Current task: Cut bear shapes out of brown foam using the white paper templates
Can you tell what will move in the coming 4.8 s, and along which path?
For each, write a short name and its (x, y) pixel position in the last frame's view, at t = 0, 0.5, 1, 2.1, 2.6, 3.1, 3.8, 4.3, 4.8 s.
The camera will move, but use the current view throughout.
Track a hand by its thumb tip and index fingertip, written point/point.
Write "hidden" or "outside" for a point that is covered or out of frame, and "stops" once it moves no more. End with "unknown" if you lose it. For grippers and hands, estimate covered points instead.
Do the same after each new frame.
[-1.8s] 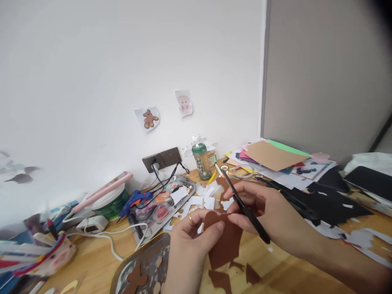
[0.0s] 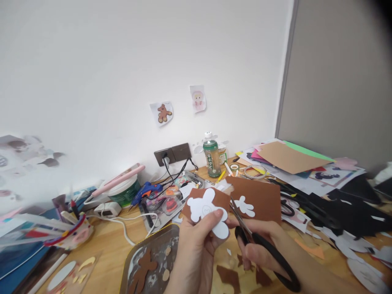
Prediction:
black-handled scissors: (257, 243) (255, 252) (256, 253) (263, 248) (264, 245) (264, 243) (265, 242) stops
left hand: (222, 206)/(208, 191) (224, 208)/(206, 191) (225, 210)/(213, 196) (224, 207)/(207, 188) (226, 208)/(209, 187) (228, 210)/(220, 198) (223, 206)/(219, 198) (226, 210)/(223, 203) (225, 208)/(223, 206)
right hand: (238, 255)/(234, 255) (234, 270)/(222, 231) (235, 269)/(232, 238) (239, 270)/(245, 248) (240, 264)/(245, 242) (243, 261)/(247, 240) (246, 262)/(252, 242) (248, 264)/(253, 244) (249, 266)/(250, 243)

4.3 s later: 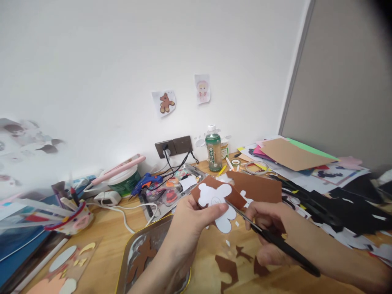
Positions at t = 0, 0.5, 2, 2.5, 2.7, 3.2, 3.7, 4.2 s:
brown foam piece with white bear template: (216, 201) (218, 200) (221, 201) (223, 203) (223, 203) (223, 202) (223, 204) (222, 206)
left hand: (231, 203)/(227, 196) (230, 201)/(226, 199) (231, 204)/(230, 203) (231, 205)/(231, 204) (233, 204)/(233, 203) (233, 204)/(233, 200) (232, 206)/(232, 204) (234, 210)/(228, 204)

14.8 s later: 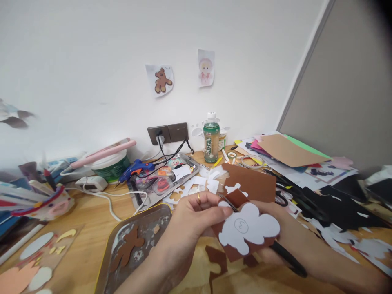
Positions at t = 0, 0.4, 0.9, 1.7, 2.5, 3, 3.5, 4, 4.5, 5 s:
black-handled scissors: (276, 247) (272, 249) (279, 253) (280, 253) (275, 246) (269, 236) (269, 237) (270, 238) (274, 242) (273, 242)
brown foam piece with white bear template: (246, 228) (241, 227) (243, 232) (243, 233) (240, 236) (233, 237) (230, 240) (223, 242) (222, 245) (220, 247)
left hand: (234, 207)/(227, 211) (231, 199)/(227, 206) (233, 202)/(228, 209) (235, 202)/(226, 207) (234, 201)/(226, 207) (234, 202)/(227, 207) (232, 200)/(225, 206) (233, 205)/(225, 208) (234, 207)/(224, 210) (234, 212)/(226, 213)
right hand: (252, 248)/(236, 235) (246, 247)/(234, 230) (242, 259)/(231, 229) (238, 253)/(224, 221) (238, 256)/(220, 211) (246, 237)/(241, 236) unknown

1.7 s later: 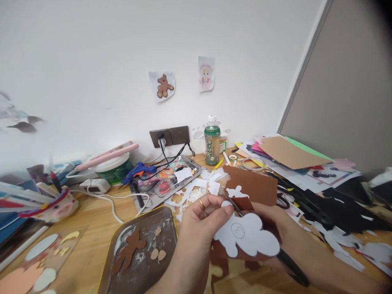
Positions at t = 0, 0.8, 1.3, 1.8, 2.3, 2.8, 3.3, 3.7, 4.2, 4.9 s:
black-handled scissors: (281, 255) (275, 248) (270, 239) (270, 240) (271, 240) (275, 244) (274, 244) (280, 224) (264, 217) (264, 212)
brown foam piece with white bear template: (243, 234) (241, 238) (234, 239) (230, 241) (224, 243) (223, 246) (221, 248) (219, 246) (224, 223) (215, 201)
left hand: (235, 203)/(227, 209) (234, 203)/(226, 209) (234, 204)/(227, 209) (232, 202)/(225, 207) (233, 206)/(226, 210) (234, 209)/(225, 212) (234, 214)/(227, 215) (233, 216)/(227, 216) (237, 220)/(227, 200) (235, 205)/(227, 202)
right hand: (239, 255)/(225, 223) (239, 258)/(221, 213) (247, 240)/(242, 239) unknown

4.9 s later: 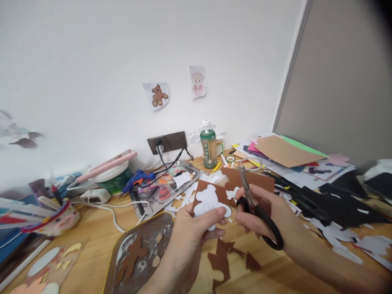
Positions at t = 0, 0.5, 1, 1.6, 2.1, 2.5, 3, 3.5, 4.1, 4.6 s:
black-handled scissors: (257, 212) (251, 238) (254, 238) (257, 237) (260, 238) (260, 240) (264, 242) (264, 239) stops
brown foam piece with white bear template: (210, 204) (201, 206) (202, 206) (202, 207) (203, 205) (205, 209) (205, 208) (207, 204) (207, 204) (211, 207)
left hand: (228, 207)/(221, 204) (223, 203)/(213, 198) (225, 207)/(215, 197) (225, 207)/(218, 199) (226, 209)/(220, 199) (228, 215)/(223, 202) (228, 219)/(225, 210) (222, 209)/(218, 207) (224, 210)/(221, 205) (224, 208)/(222, 213)
right hand: (231, 220)/(234, 206) (230, 259)/(231, 233) (236, 252)/(233, 236) (235, 249)/(236, 235) (236, 250)/(243, 240) (236, 251)/(238, 238) (240, 253)/(244, 242) (238, 250)/(247, 238) (242, 245)/(250, 236) (240, 252)/(248, 238)

